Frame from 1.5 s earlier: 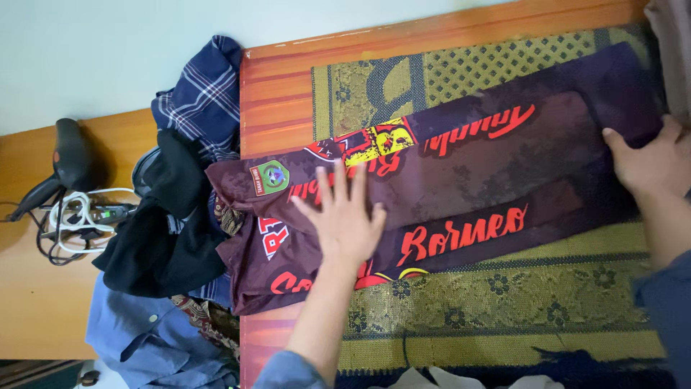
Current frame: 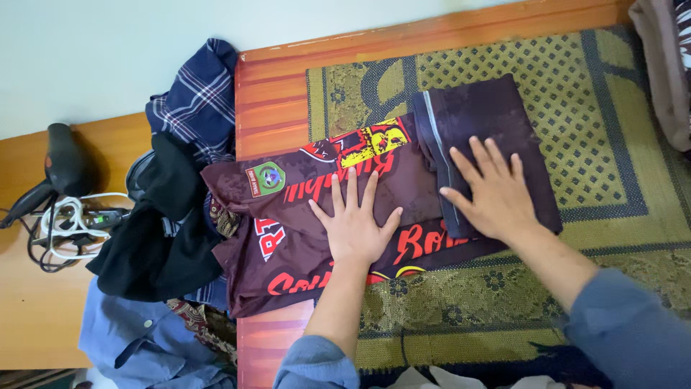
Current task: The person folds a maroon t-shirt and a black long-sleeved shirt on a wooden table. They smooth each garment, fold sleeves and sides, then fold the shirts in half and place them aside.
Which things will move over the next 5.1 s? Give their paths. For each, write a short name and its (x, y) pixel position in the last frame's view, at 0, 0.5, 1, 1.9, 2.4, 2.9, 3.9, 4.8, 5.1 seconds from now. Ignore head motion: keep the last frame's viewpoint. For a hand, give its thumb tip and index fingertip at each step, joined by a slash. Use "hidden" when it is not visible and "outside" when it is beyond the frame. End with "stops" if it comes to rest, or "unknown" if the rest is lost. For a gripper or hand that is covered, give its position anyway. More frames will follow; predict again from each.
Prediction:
maroon printed t-shirt: (389, 200) (389, 200) (391, 198) (485, 202) (490, 205) (490, 203) (416, 212) (393, 219) (391, 220)
left hand: (399, 213)/(373, 171) (400, 212)/(373, 172) (397, 213)/(370, 173) (396, 225)/(378, 185) (378, 208)/(348, 169) (418, 227)/(395, 181) (401, 199)/(402, 193) (342, 221)/(331, 187) (338, 233)/(339, 205)
right hand: (443, 191)/(456, 146) (476, 174)/(490, 142) (533, 168)/(542, 166) (611, 186)/(654, 163) (500, 192)/(525, 157) (676, 193)/outside (397, 259)/(392, 212) (432, 234)/(446, 187) (432, 235)/(446, 188)

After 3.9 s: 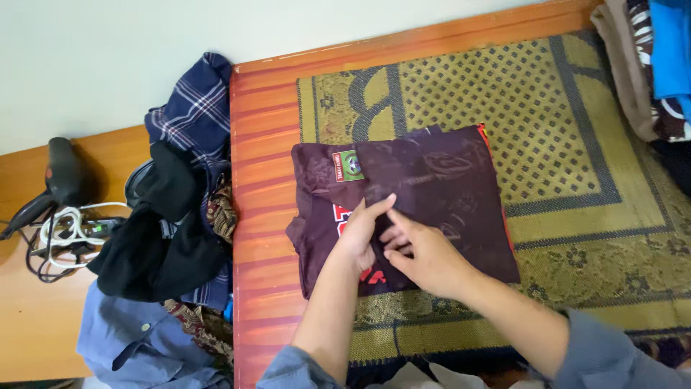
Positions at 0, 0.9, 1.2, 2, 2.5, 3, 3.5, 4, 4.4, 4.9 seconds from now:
maroon printed t-shirt: (405, 207) (384, 217) (382, 217) (382, 218) (382, 218) (386, 225) (377, 222) (381, 217) stops
left hand: (391, 196)/(392, 192) (336, 220)/(325, 189) (332, 231)/(333, 205) (341, 253)/(321, 207) (344, 233)/(354, 228) (353, 245)/(363, 215) (347, 279)/(359, 258) (353, 206)/(336, 175) (369, 206)/(342, 175) (352, 206)/(319, 183)
right hand: (388, 252)/(383, 208) (422, 229)/(432, 184) (422, 229)/(433, 185) (424, 230)/(434, 189) (403, 228)/(410, 186) (342, 199)/(325, 200) (314, 187)/(296, 155) (377, 197)/(370, 167) (394, 194)/(399, 161) (443, 201)/(464, 170)

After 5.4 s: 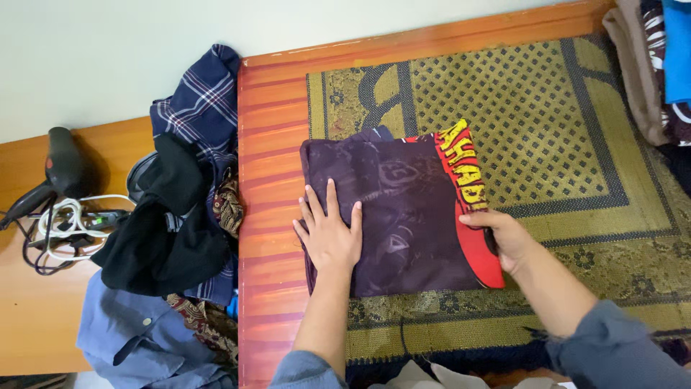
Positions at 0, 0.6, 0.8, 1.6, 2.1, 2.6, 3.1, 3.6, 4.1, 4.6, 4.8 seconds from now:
maroon printed t-shirt: (397, 213) (492, 84) (490, 66) (422, 233) (428, 235) (421, 238) (424, 235) (423, 230) stops
left hand: (360, 205)/(328, 180) (376, 172)/(366, 157) (352, 167)/(387, 164) (379, 226)/(372, 211) (374, 204)/(360, 183) (370, 212)/(362, 206) (389, 178)/(372, 175) (346, 173)/(357, 175) (365, 191)/(343, 170) (368, 200)/(345, 169) (369, 230)/(339, 228)
right hand: (465, 218)/(460, 213) (521, 90)/(509, 48) (486, 132)/(436, 86) (430, 327)/(383, 300) (415, 232)/(389, 203) (468, 199)/(505, 164) (485, 176)/(502, 160) (489, 176)/(503, 160) (501, 174)/(513, 158) (492, 154)/(499, 153) (499, 156)/(519, 150)

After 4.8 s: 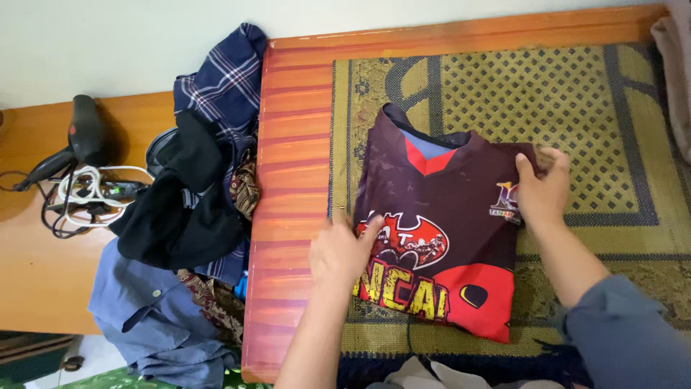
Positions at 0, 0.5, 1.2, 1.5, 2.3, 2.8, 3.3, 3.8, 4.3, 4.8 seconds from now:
maroon printed t-shirt: (441, 225) (441, 226) (441, 230) (435, 229) (431, 234) (432, 237) (437, 239) (434, 240) (428, 234) (438, 234)
left hand: (381, 223)/(351, 218) (384, 225)/(378, 214) (384, 238)/(382, 239) (373, 230)/(384, 231) (365, 262)/(366, 259) (363, 241)/(369, 238) (364, 252)/(361, 239) (364, 248)/(360, 239) (362, 215)/(344, 186) (383, 173)/(362, 151)
right hand: (522, 158)/(544, 154) (506, 180)/(518, 177) (518, 184)/(554, 173) (508, 172)/(520, 169) (524, 150)/(521, 150) (506, 193)/(529, 197) (512, 291)/(528, 297) (512, 253)/(518, 258) (518, 172)/(524, 168) (507, 168)/(516, 165)

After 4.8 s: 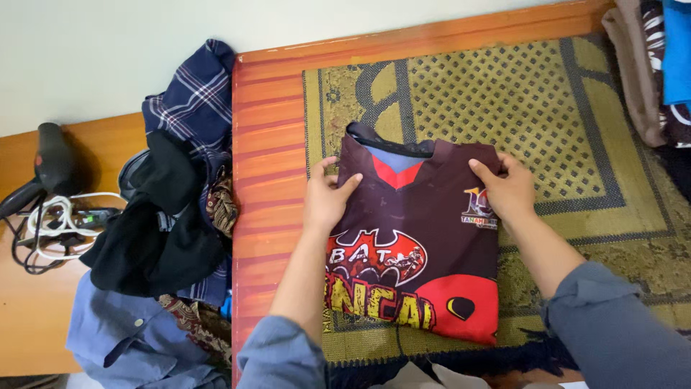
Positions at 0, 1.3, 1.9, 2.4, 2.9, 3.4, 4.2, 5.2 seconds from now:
maroon printed t-shirt: (416, 236) (410, 236) (412, 235) (425, 236) (426, 235) (429, 232) (474, 222) (624, 224)
left hand: (355, 180)/(334, 160) (340, 266)/(343, 263) (356, 222)/(322, 226) (378, 235)/(369, 234) (376, 232)/(378, 229) (384, 231)/(384, 217) (416, 218)/(414, 203) (554, 215)/(533, 196)
right hand: (474, 165)/(483, 161) (464, 206)/(482, 206) (460, 222)/(467, 215) (476, 221)/(474, 212) (477, 237)/(480, 206) (475, 238)/(492, 180) (527, 227)/(539, 171) (681, 227)/(680, 157)

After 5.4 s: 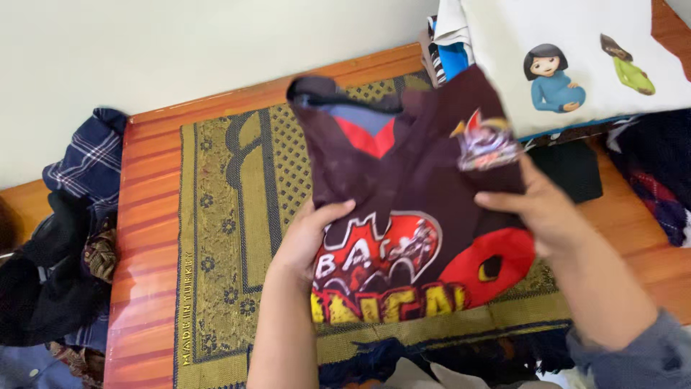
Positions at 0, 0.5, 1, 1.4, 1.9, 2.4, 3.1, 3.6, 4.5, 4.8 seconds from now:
maroon printed t-shirt: (412, 200) (597, 48) (544, 58) (564, 51) (556, 54) (566, 68) hidden hidden hidden hidden
black garment with grey trim: (52, 279) (52, 279) (52, 279) (52, 279) (52, 279) (52, 279) (52, 279) (52, 279) (70, 226) (190, 215)
left hand: (352, 202)/(354, 185) (491, 37)/(482, 25) (470, 69)/(426, 50) (548, 64)/(526, 18) (541, 94)/(510, 54) (414, 219)/(380, 187) (348, 277)/(320, 246) (262, 269)/(214, 242) (115, 211)/(95, 207) (248, 225)/(234, 205)
right hand: (481, 204)/(485, 140) (684, 26)/outside (600, 56)/(606, 4) (567, 48)/(578, 5) (549, 64)/(549, 27) (438, 208)/(424, 175) (370, 230)/(376, 196) (268, 259)/(275, 222) (249, 242)/(259, 217) (268, 208)/(267, 206)

